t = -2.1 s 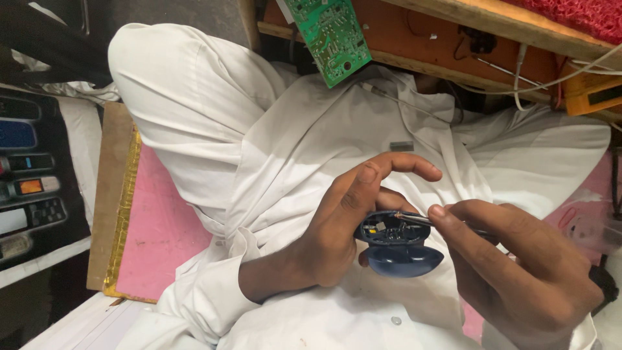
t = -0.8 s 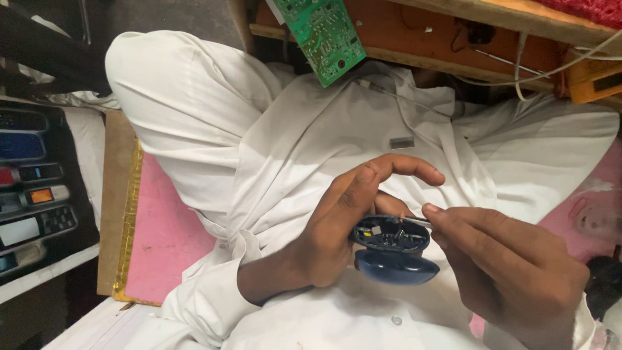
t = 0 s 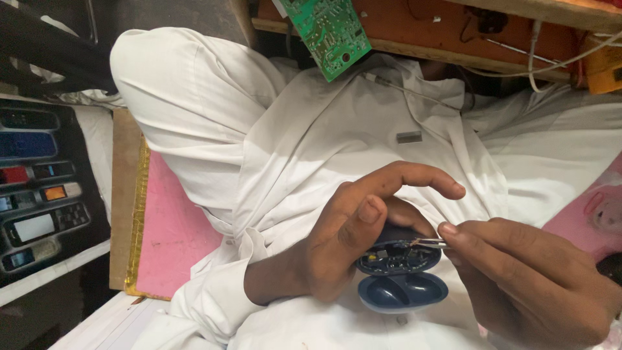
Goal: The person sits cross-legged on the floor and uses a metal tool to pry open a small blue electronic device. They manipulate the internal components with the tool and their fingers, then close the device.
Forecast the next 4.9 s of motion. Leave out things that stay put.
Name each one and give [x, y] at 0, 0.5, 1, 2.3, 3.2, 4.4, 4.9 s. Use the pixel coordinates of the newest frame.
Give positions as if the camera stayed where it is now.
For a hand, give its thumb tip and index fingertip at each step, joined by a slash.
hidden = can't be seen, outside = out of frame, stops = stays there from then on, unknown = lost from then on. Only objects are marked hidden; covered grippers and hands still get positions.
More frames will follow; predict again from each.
blue earbud charging case: [400, 267] [405, 269] [408, 276] [405, 264] [408, 271] [443, 224] [444, 201]
metal tweezers: [443, 244] [442, 252] [442, 265] [440, 245] [447, 260] [540, 251] [528, 248]
left hand: [367, 208]/[444, 187] [373, 219]/[438, 192] [400, 259]/[446, 198] [391, 228]/[442, 207] [397, 242]/[447, 213] [423, 242]/[439, 176] [432, 224]/[422, 156]
right hand: [445, 238]/[453, 228] [446, 248]/[456, 229] [443, 261]/[443, 245] [451, 254]/[441, 230] [451, 257]/[449, 242] [485, 239]/[480, 204] [503, 223]/[495, 179]

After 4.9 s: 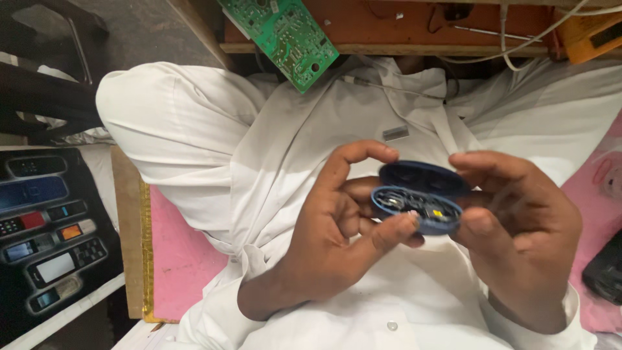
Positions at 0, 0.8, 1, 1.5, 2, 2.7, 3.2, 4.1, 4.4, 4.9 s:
blue earbud charging case: [418, 199] [416, 202] [416, 204] [415, 202] [408, 199] [412, 213] [416, 215] [427, 234] [431, 243] [444, 274]
metal tweezers: [511, 238] [494, 235] [493, 237] [489, 235] [475, 229] [479, 230] [478, 233] [494, 294] [473, 316] [470, 345]
left hand: [405, 226]/[391, 157] [412, 240]/[410, 213] [410, 240]/[411, 211] [409, 237]/[411, 211] [406, 233]/[408, 206] [418, 252]/[414, 204] [423, 257]/[415, 205] [414, 271]/[413, 222] [406, 276]/[411, 229] [402, 291]/[417, 256]
right hand: [478, 216]/[470, 169] [448, 235]/[451, 215] [446, 233]/[452, 214] [444, 232]/[450, 214] [440, 222]/[440, 210] [445, 243]/[432, 235] [447, 248]/[437, 237] [454, 270]/[433, 245] [450, 299]/[424, 253] [461, 316]/[447, 279]

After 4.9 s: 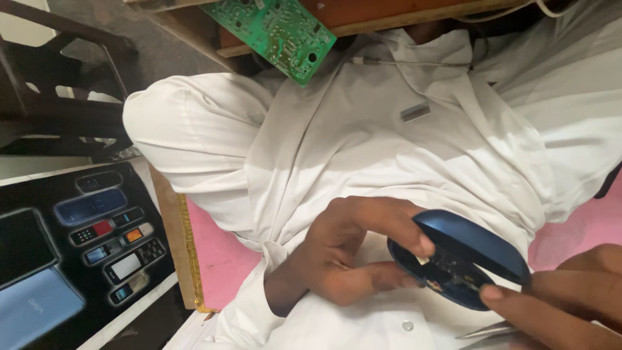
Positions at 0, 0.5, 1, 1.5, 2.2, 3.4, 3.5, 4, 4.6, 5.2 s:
blue earbud charging case: [458, 260] [442, 227] [438, 240] [437, 251] [435, 250] [442, 251] [444, 251] [437, 240] [451, 248] [438, 232]
metal tweezers: [496, 332] [511, 289] [525, 264] [518, 289] [506, 287] [493, 283] [498, 285] [518, 271] [544, 272] [502, 253]
left hand: [405, 283]/[413, 247] [412, 269]/[428, 247] [423, 291]/[429, 279] [410, 293]/[417, 287] [415, 293]/[416, 289] [432, 295]/[402, 252] [437, 299]/[409, 275] [432, 282]/[425, 261] [425, 274]/[438, 270] [442, 251]/[474, 262]
right hand: [488, 301]/[466, 263] [511, 286]/[503, 251] [526, 274]/[522, 244] [522, 290]/[523, 258] [515, 286]/[518, 262] [506, 288]/[505, 268] [509, 289]/[508, 266] [517, 293]/[515, 245] [511, 276]/[514, 263] [489, 256]/[495, 237]

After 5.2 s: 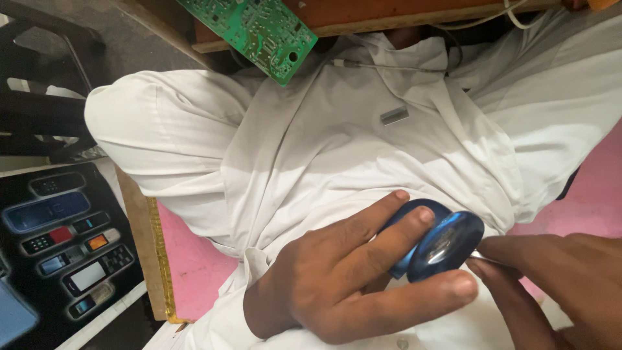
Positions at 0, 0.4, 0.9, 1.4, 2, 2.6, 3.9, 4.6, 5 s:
blue earbud charging case: [433, 239] [415, 225] [399, 223] [423, 230] [391, 215] [404, 239] [387, 234] [396, 240] [399, 230]
metal tweezers: [488, 259] [448, 252] [450, 252] [451, 253] [440, 242] [459, 271] [515, 246] [481, 247] [471, 242]
left hand: [436, 258]/[471, 270] [421, 250]/[403, 220] [405, 257]/[359, 204] [397, 237]/[389, 230] [403, 251]/[364, 201] [404, 283]/[347, 223] [399, 280]/[334, 220] [401, 279]/[383, 270] [403, 263]/[373, 250]
right hand: [476, 261]/[482, 242] [463, 258]/[466, 242] [457, 258]/[465, 234] [458, 261]/[466, 242] [453, 253]/[457, 234] [463, 277]/[477, 252] [469, 252]/[486, 220] [458, 254]/[439, 223] [453, 251]/[447, 223]

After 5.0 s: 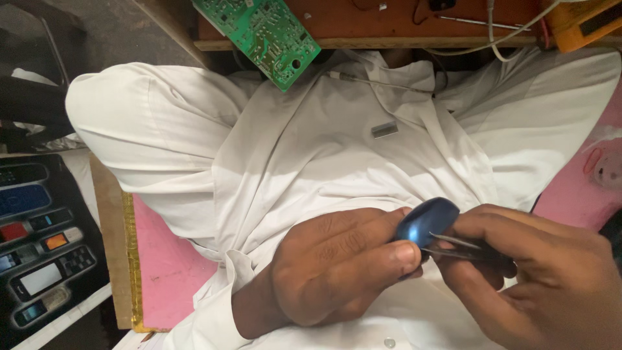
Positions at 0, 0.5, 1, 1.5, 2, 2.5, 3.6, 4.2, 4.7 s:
blue earbud charging case: [424, 227] [405, 227] [409, 232] [419, 255] [421, 262] [428, 252] [409, 240] [413, 236] [417, 240]
metal tweezers: [466, 249] [486, 242] [464, 292] [475, 336] [480, 344] [492, 335] [537, 277] [519, 277] [514, 269]
left hand: [418, 261]/[410, 241] [406, 272]/[362, 197] [399, 280]/[358, 193] [394, 300]/[375, 193] [398, 304]/[376, 205] [403, 298]/[382, 198] [393, 290]/[362, 195] [395, 291]/[363, 193] [399, 292]/[368, 194]
right hand: [449, 257]/[446, 230] [465, 250]/[464, 215] [456, 301]/[437, 251] [471, 323]/[441, 275] [480, 336]/[444, 283] [462, 305]/[461, 266] [476, 245]/[495, 227] [469, 248]/[479, 225] [469, 260]/[478, 234]

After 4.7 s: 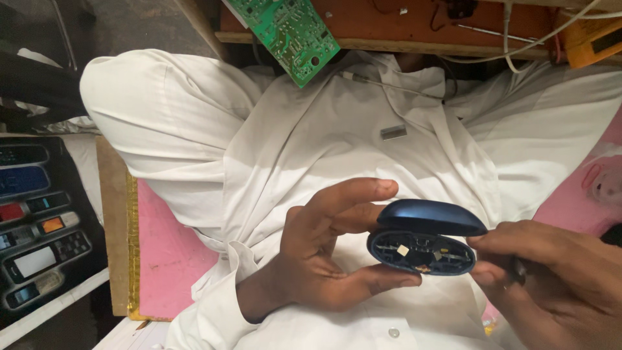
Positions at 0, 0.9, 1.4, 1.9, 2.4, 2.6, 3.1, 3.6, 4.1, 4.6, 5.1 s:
blue earbud charging case: [426, 237] [428, 247] [427, 249] [431, 238] [360, 209] [352, 200] [349, 205] [353, 209] [353, 208] [352, 210] [345, 205]
metal tweezers: [517, 270] [510, 267] [498, 253] [505, 258] [393, 242] [373, 226] [382, 239] [386, 245] [383, 242] [373, 237] [384, 239]
left hand: [408, 286]/[385, 189] [411, 286]/[384, 206] [422, 285]/[400, 231] [412, 263]/[418, 250] [340, 191]/[351, 180] [341, 170]/[342, 174] [329, 170]/[338, 175] [337, 171]/[348, 172] [335, 171]/[344, 176] [348, 196]/[352, 193] [324, 183]/[332, 179]
right hand: [474, 261]/[484, 236] [511, 278]/[519, 247] [515, 269]/[504, 239] [498, 285]/[474, 226] [395, 260]/[408, 237] [399, 263]/[391, 225] [423, 263]/[396, 235] [423, 269]/[400, 240] [409, 270]/[406, 244] [389, 248]/[402, 245] [379, 254]/[386, 241]

